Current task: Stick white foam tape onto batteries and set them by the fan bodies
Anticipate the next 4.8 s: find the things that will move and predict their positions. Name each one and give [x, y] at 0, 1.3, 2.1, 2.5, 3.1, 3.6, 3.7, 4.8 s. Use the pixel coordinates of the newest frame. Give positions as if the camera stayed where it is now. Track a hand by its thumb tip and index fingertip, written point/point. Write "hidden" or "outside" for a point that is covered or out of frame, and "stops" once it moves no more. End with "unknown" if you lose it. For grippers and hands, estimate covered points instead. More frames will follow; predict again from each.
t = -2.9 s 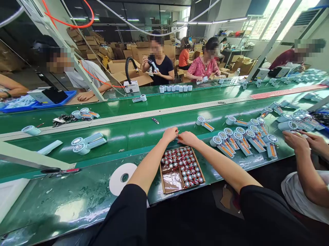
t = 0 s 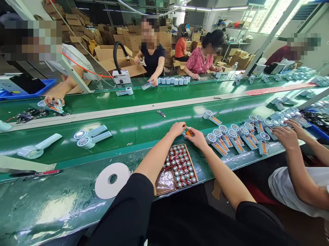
white foam tape roll: [112, 180] [113, 184] [109, 178] [126, 172] [123, 171] [134, 169] [135, 169] [103, 187]
light blue fan body: [187, 133] [187, 135] [189, 123] [204, 127] stops
orange battery: [189, 133] [191, 140] [185, 140] [179, 141] stops
orange battery: hidden hidden hidden hidden hidden [158, 167] [158, 168] [211, 134]
left hand: [187, 128]/[185, 128] [113, 194]/[114, 182] [116, 198]/[108, 186] [128, 185]/[126, 178] [132, 182]/[121, 171] [134, 185]/[136, 176] [134, 184]/[137, 175] [123, 159]/[122, 155]
right hand: [185, 135]/[186, 131] [190, 136]/[190, 136] [189, 127]/[190, 129] [148, 198]/[148, 189] [157, 167]/[157, 161] [160, 164]/[159, 153] [158, 166]/[157, 156] [213, 135]/[216, 128]

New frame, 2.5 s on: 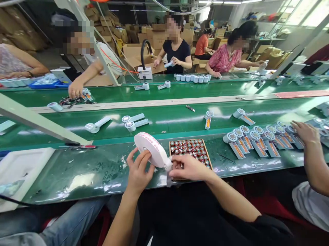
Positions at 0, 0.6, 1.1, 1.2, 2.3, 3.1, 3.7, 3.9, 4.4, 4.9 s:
white foam tape roll: [151, 150] [145, 151] [155, 151] [156, 151] [131, 160] stops
light blue fan body: [136, 124] [136, 124] [136, 124] [136, 124] [136, 124] [176, 129] [180, 131] [180, 130] [183, 131] [185, 128]
orange battery: hidden hidden [180, 149] [180, 150] [233, 128] [203, 127] [182, 126] [181, 129] hidden hidden
left hand: [151, 162]/[151, 155] [153, 162]/[144, 151] [154, 164]/[157, 156] [154, 163]/[158, 156] [145, 141]/[144, 138] [171, 133]/[173, 131] [178, 127]/[175, 127] [180, 125]/[177, 125] [183, 124]/[179, 125] [186, 123]/[182, 124]
right hand: [169, 173]/[168, 168] [174, 153]/[175, 148] [183, 147]/[182, 138] [181, 148]/[180, 140] [237, 128]/[240, 122] [204, 130]/[206, 118] [182, 130]/[181, 127] [181, 132]/[179, 128] [183, 130]/[184, 130] [182, 131]/[184, 128]

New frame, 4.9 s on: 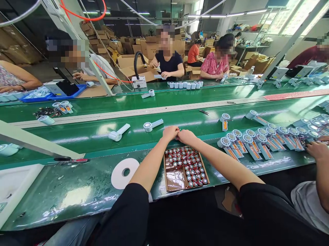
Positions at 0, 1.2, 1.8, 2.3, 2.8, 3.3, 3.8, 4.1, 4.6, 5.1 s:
white foam tape roll: [125, 173] [126, 173] [132, 152] [140, 160] [148, 158] [145, 161] [150, 158] [152, 163] [128, 169] [125, 170]
light blue fan body: [177, 137] [189, 127] [222, 123] stops
light blue fan body: [152, 125] [152, 125] [152, 125] [152, 125] [152, 125] [152, 125] [152, 125] [152, 125] [152, 125] [179, 120]
orange battery: hidden hidden hidden hidden hidden [172, 153] [169, 157] [177, 157] [238, 138] [234, 152]
left hand: [180, 131]/[177, 132] [133, 183]/[130, 174] [145, 166]/[134, 154] [150, 173]/[142, 161] [151, 173]/[148, 161] [145, 175]/[148, 164] [149, 171]/[153, 161] [163, 175]/[156, 165] [139, 169]/[135, 161] [179, 124]/[178, 119]
right hand: [176, 139]/[178, 136] [192, 130]/[192, 129] [162, 212]/[169, 210] [168, 154]/[166, 153] [167, 155]/[168, 153] [172, 149]/[174, 143] [167, 155]/[166, 146] [172, 159]/[174, 152] [238, 139]/[243, 134] [234, 154]/[239, 144]

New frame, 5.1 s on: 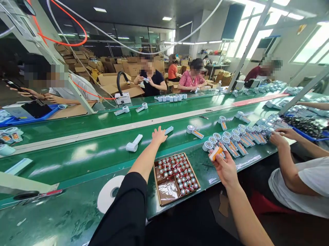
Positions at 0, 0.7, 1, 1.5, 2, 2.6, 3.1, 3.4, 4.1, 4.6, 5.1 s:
white foam tape roll: [113, 193] [113, 193] [113, 193] [113, 193] [118, 191] [132, 168] [131, 177] [137, 176] [143, 174] [149, 179] [118, 193]
light blue fan body: [166, 131] [174, 145] [175, 145] [176, 143] [182, 133] stops
orange battery: [216, 153] [189, 142] [179, 143] hidden hidden [187, 136] stops
orange battery: hidden hidden hidden hidden hidden hidden hidden hidden [164, 173] [171, 156] [211, 144]
left hand: [168, 135]/[166, 130] [173, 146]/[171, 145] [175, 143]/[173, 142] [178, 138]/[175, 138] [126, 191]/[125, 182] [140, 183]/[131, 173] [143, 189]/[132, 179] [146, 191]/[137, 179] [142, 190]/[147, 178] [162, 189]/[151, 180] [153, 155]/[149, 148]
right hand: [217, 155]/[220, 146] [187, 144]/[188, 137] [179, 145]/[177, 142] [175, 148]/[175, 143] [184, 137]/[183, 135] [152, 213]/[160, 214] [162, 177]/[163, 172] [164, 175]/[163, 172] [161, 170]/[162, 165] [176, 153]/[180, 146] [212, 146]/[215, 140]

